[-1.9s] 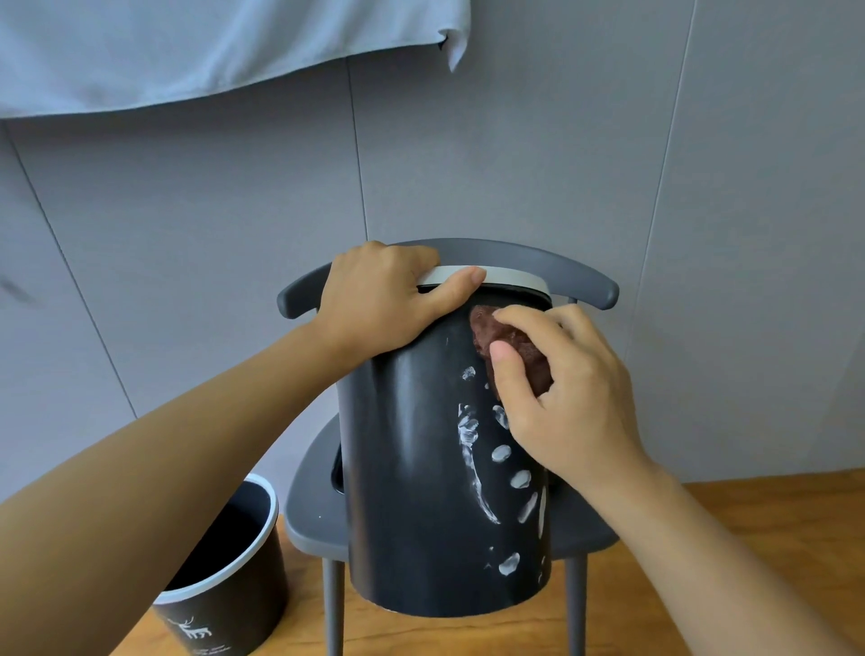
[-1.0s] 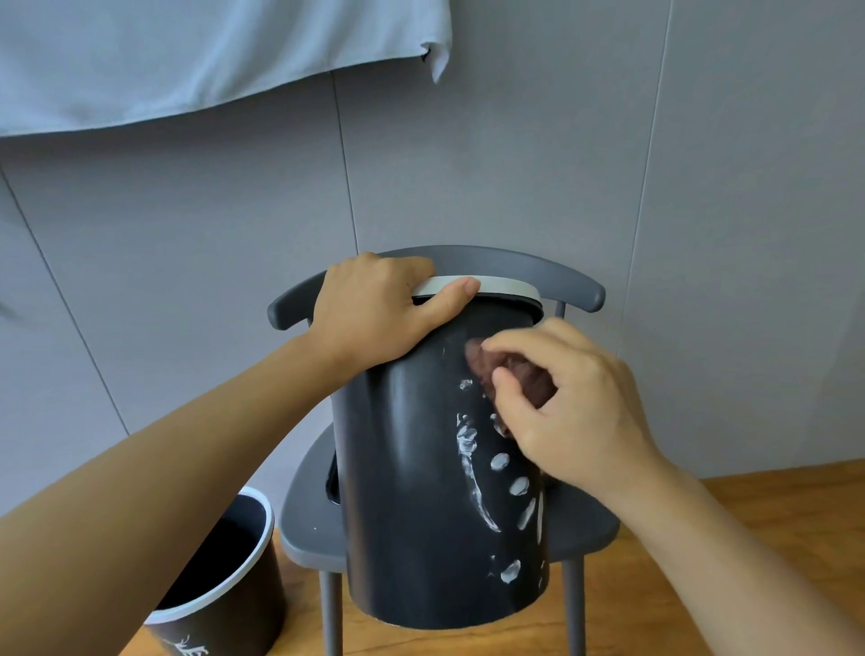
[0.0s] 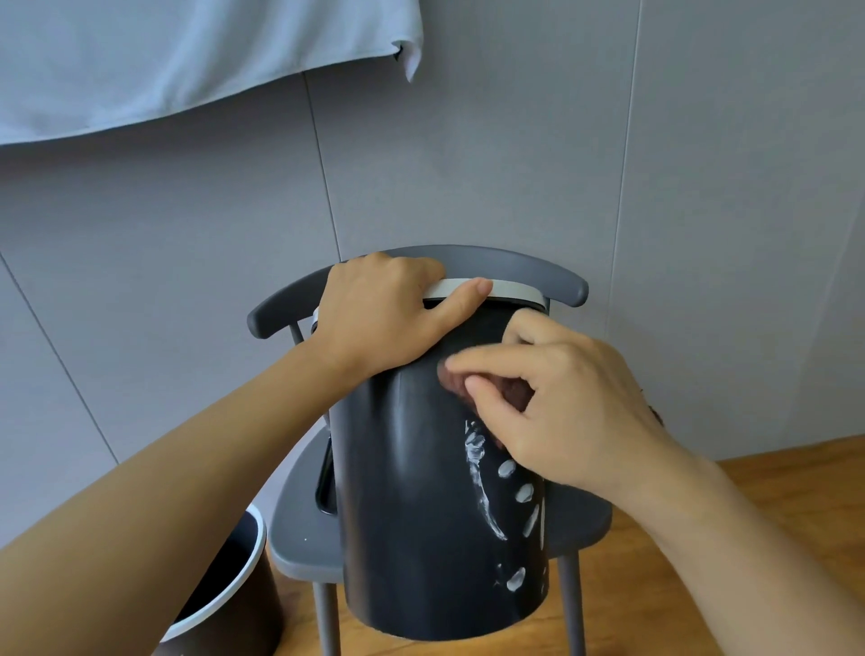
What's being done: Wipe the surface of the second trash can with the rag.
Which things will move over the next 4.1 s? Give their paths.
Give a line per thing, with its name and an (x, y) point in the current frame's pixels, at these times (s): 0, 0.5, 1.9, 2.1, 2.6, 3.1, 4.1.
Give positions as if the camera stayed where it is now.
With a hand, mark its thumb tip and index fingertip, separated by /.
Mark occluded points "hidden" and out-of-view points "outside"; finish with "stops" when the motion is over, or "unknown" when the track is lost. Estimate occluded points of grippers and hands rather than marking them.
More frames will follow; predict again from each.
black trash can with pale rim: (441, 463) (424, 446) (426, 437) (426, 434) (409, 426) stops
brown rag: (492, 385) (481, 425) (505, 456) (489, 428) (511, 504) (524, 544) (540, 584)
left hand: (478, 279)/(398, 303) (449, 273)/(375, 300) (456, 269)/(381, 292) (460, 269)/(386, 292) (425, 267)/(356, 294) (420, 266)/(351, 296) (418, 270)/(346, 298)
right hand: (478, 376)/(448, 371) (462, 431)/(440, 424) (475, 445)/(456, 438) (461, 431)/(449, 395) (477, 502)/(462, 476) (492, 549)/(479, 527) (510, 583)/(493, 569)

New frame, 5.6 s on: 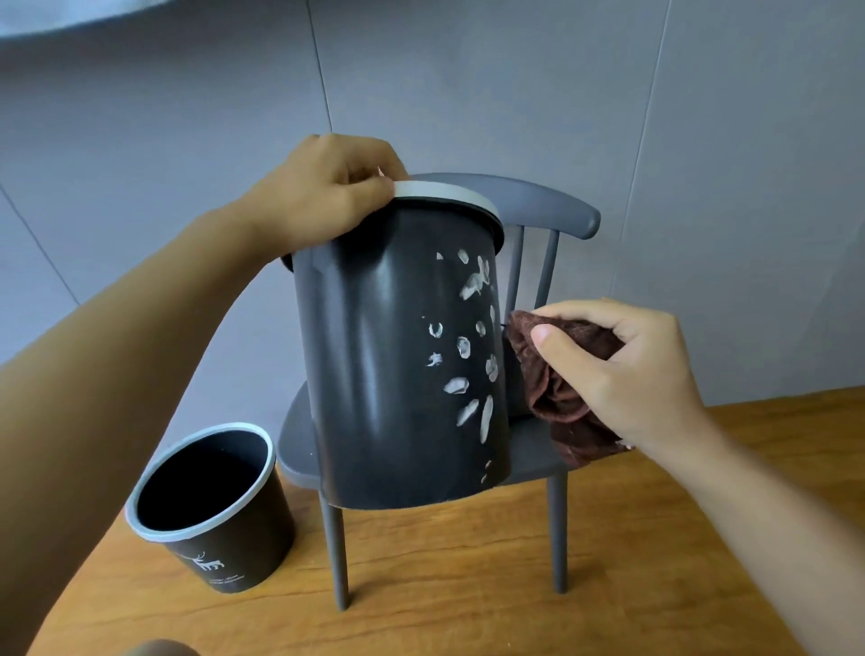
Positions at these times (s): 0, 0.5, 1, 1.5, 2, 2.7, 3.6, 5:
black trash can with pale rim: (403, 345) (414, 357) (413, 366) (407, 366) (410, 364) (412, 367) (414, 365) (416, 358)
brown rag: (557, 379) (551, 342) (509, 260) (488, 258) (455, 296) (497, 272) (457, 343) (470, 331)
left hand: (381, 182)/(400, 197) (436, 159)/(381, 196) (423, 160)/(373, 208) (417, 161)/(369, 205) (417, 158)/(372, 208) (427, 160)/(381, 210) (476, 192)/(392, 207) (480, 191)/(394, 204)
right hand: (545, 329)/(538, 319) (545, 282)/(533, 270) (494, 251)/(518, 208) (478, 274)/(487, 217) (441, 299)/(440, 252) (483, 268)/(471, 243) (436, 350)/(416, 329) (447, 327)/(438, 304)

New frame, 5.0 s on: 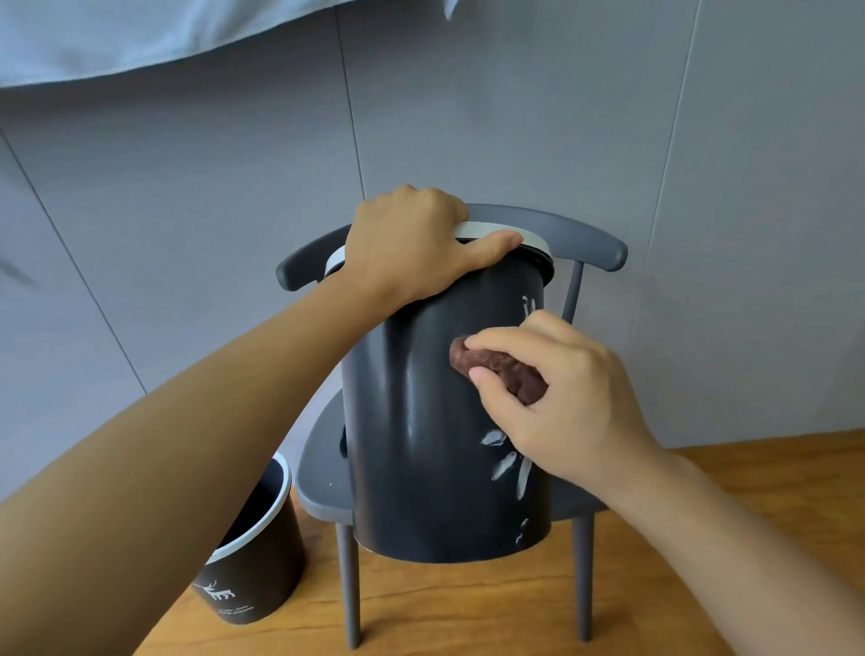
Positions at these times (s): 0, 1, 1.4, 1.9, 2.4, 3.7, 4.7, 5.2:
black trash can with pale rim: (445, 395) (437, 390) (435, 385) (434, 382) (434, 381) (439, 381) (426, 379) (427, 380)
brown rag: (503, 371) (481, 417) (501, 502) (522, 519) (533, 516) (501, 440) (520, 548) (522, 540)
left hand: (512, 229)/(427, 241) (491, 227)/(405, 239) (494, 228)/(407, 237) (484, 227)/(397, 237) (485, 228)/(397, 238) (496, 228)/(407, 235) (462, 225)/(377, 240) (468, 226)/(378, 240)
right hand: (480, 367)/(470, 342) (459, 418)/(445, 399) (477, 512)/(456, 497) (494, 522)/(475, 504) (503, 513)/(483, 501) (471, 411)/(451, 397) (492, 553)/(476, 522) (489, 540)/(475, 516)

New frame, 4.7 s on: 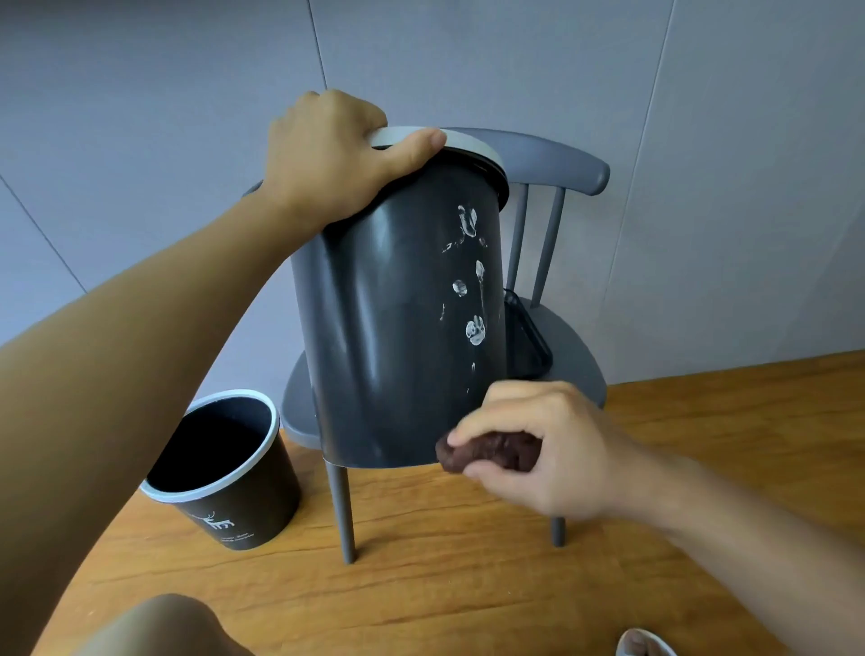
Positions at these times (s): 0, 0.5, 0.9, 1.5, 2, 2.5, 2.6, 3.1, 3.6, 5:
black trash can with pale rim: (401, 300) (402, 301) (401, 301) (398, 302) (400, 301) (400, 298) (400, 298) (395, 302) (391, 309) (385, 322)
brown rag: (495, 452) (496, 443) (495, 443) (511, 404) (488, 476) (479, 469) (479, 435) (556, 372) (552, 341) (484, 273)
left hand: (434, 131)/(343, 150) (440, 132)/(343, 151) (434, 129)/(340, 151) (431, 130)/(336, 152) (432, 130)/(339, 152) (437, 132)/(344, 151) (436, 132)/(343, 151) (416, 130)/(330, 155) (435, 122)/(364, 155) (418, 125)/(341, 155)
right hand: (468, 457)/(452, 430) (465, 445)/(451, 424) (466, 443)/(454, 425) (484, 398)/(476, 379) (464, 477)/(447, 465) (449, 473)/(432, 460) (451, 436)/(436, 420) (523, 322)/(513, 310) (562, 319)/(528, 293) (483, 233)/(503, 204)

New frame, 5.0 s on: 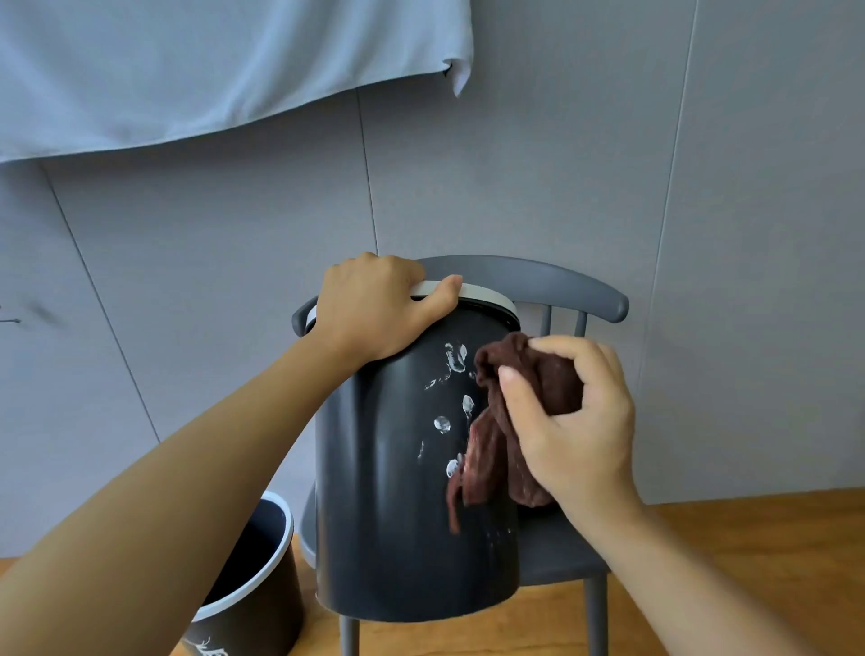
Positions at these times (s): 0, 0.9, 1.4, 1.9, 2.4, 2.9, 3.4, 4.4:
brown rag: (514, 413) (484, 373) (505, 388) (496, 415) (504, 386) (491, 412) (486, 430) (497, 471)
left hand: (455, 280)/(387, 300) (459, 278)/(393, 302) (466, 281)/(397, 304) (460, 282)/(391, 304) (473, 289)/(397, 308) (473, 284)/(401, 306) (475, 282)/(406, 306) (470, 287)/(390, 305)
right hand: (512, 375)/(531, 350) (472, 365)/(460, 325) (491, 364)/(488, 330) (472, 393)/(484, 362) (487, 359)/(496, 329) (460, 384)/(448, 370) (446, 410)/(445, 389) (461, 450)/(459, 431)

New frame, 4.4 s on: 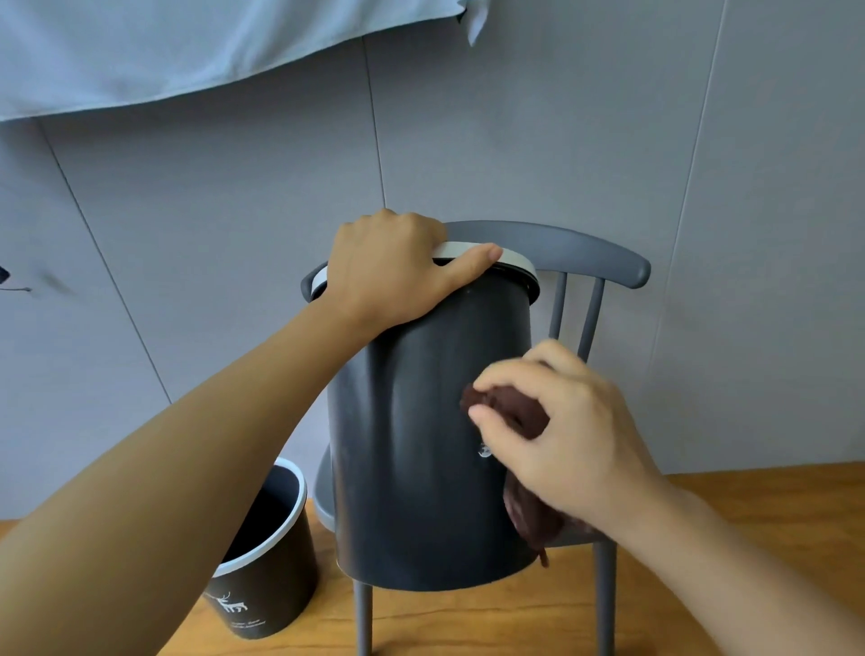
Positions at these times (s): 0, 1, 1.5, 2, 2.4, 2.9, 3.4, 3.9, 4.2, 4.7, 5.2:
black trash can with pale rim: (431, 417) (426, 412) (426, 408) (423, 404) (421, 401) (419, 399) (412, 399) (407, 399) (414, 401) stops
brown rag: (516, 433) (520, 433) (523, 457) (511, 515) (559, 475) (548, 568) (548, 528) (565, 493) (546, 435) (518, 445) (537, 474)
left hand: (488, 245)/(404, 263) (478, 242)/(393, 260) (482, 238)/(401, 261) (475, 236)/(395, 258) (465, 238)/(383, 257) (455, 234)/(375, 251) (439, 233)/(361, 257) (428, 236)/(353, 261) (442, 236)/(363, 261) (446, 234)/(370, 258) (448, 233)/(371, 255)
right hand: (478, 412)/(476, 392) (494, 384)/(489, 365) (490, 417)/(483, 397) (466, 514)/(457, 495) (531, 425)/(527, 406) (501, 561)/(492, 543) (516, 473)/(511, 464) (572, 478)/(535, 413) (518, 446)/(552, 361) (514, 446)/(526, 376) (520, 468)/(518, 405)

